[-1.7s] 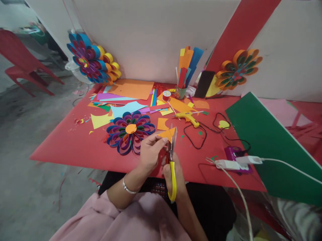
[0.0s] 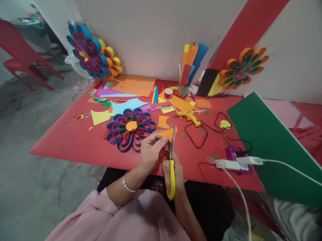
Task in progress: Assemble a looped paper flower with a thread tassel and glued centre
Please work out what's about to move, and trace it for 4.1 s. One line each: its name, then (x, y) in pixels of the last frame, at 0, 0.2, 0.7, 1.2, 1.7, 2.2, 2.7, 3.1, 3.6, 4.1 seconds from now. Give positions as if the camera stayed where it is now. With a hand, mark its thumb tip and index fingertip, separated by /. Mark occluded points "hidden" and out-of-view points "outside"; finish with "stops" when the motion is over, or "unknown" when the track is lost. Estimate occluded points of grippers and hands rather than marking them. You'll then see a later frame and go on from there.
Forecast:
left hand: (168, 137)/(165, 142) (168, 136)/(164, 142) (167, 135)/(163, 141) (163, 134)/(162, 137) (162, 130)/(160, 134) (165, 131)/(160, 136) (170, 137)/(166, 141) stops
right hand: (162, 160)/(161, 150) (161, 160)/(161, 151) (161, 161)/(161, 152) (160, 161)/(160, 152) (160, 161)/(159, 152) (159, 161)/(159, 153) (162, 161)/(162, 155) (163, 161)/(162, 159) (163, 161)/(162, 158) (163, 161)/(162, 152)

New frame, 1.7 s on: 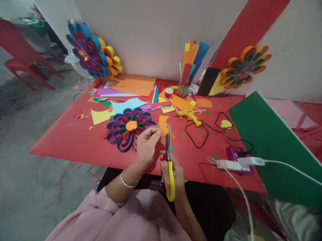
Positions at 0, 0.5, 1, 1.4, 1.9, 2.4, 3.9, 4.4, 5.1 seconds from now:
small orange paper piece: (164, 131) (165, 130) (168, 134) stops
left hand: (162, 130)/(161, 134) (165, 131)/(161, 136) (170, 137)/(166, 141) stops
right hand: (160, 161)/(160, 152) (159, 162)/(159, 153) (162, 162)/(163, 155) (163, 162)/(163, 159) (163, 161)/(162, 158) (163, 162)/(162, 152) stops

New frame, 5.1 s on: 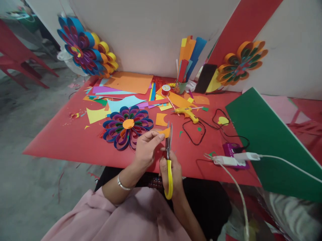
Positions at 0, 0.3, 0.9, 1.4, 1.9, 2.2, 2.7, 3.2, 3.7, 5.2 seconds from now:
left hand: (166, 134)/(161, 139) (164, 134)/(160, 138) (161, 130)/(158, 133) (163, 132)/(159, 137) (160, 132)/(157, 136) (159, 131)/(157, 135) (159, 131)/(156, 136) (158, 132)/(156, 137) (157, 131)/(155, 135) (157, 130)/(155, 134)

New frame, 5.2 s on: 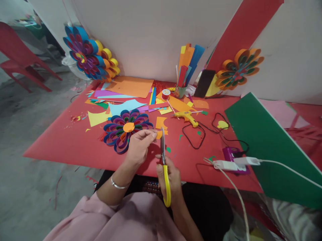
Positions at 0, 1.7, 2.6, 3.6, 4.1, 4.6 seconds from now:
yellow-handled scissors: (165, 164) (175, 162) (177, 151) (183, 154) (163, 161) (162, 162)
small orange paper piece: (159, 135) (162, 136) (161, 137) (165, 144) (153, 137) (157, 139)
left hand: (157, 133)/(155, 137) (165, 139)/(156, 142) (163, 137)/(159, 135) (166, 147)/(162, 148) (153, 137)/(151, 140) (158, 139)/(154, 143)
right hand: (155, 165)/(154, 158) (165, 159)/(165, 152) (167, 149)/(170, 143) (168, 150)/(174, 143) (154, 162)/(154, 149) (152, 163)/(153, 151)

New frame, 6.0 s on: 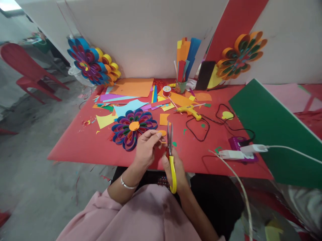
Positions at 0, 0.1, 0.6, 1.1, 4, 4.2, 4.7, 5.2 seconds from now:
small orange paper piece: (163, 133) (162, 133) (166, 134) (170, 136) (169, 137) (168, 136) stops
left hand: (163, 133)/(160, 135) (163, 133)/(160, 136) (166, 135)/(163, 138) (171, 137)/(167, 139) (169, 139)/(169, 146) (168, 139)/(168, 145) (166, 137)/(167, 143) (163, 135)/(164, 141)

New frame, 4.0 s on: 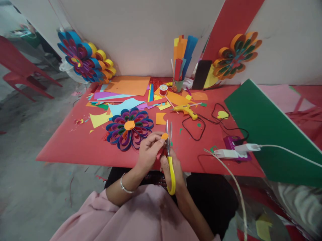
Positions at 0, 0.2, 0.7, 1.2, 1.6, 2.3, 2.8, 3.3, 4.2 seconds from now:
left hand: (164, 139)/(164, 146) (163, 138)/(163, 145) (161, 137)/(162, 143) (158, 135)/(160, 141) stops

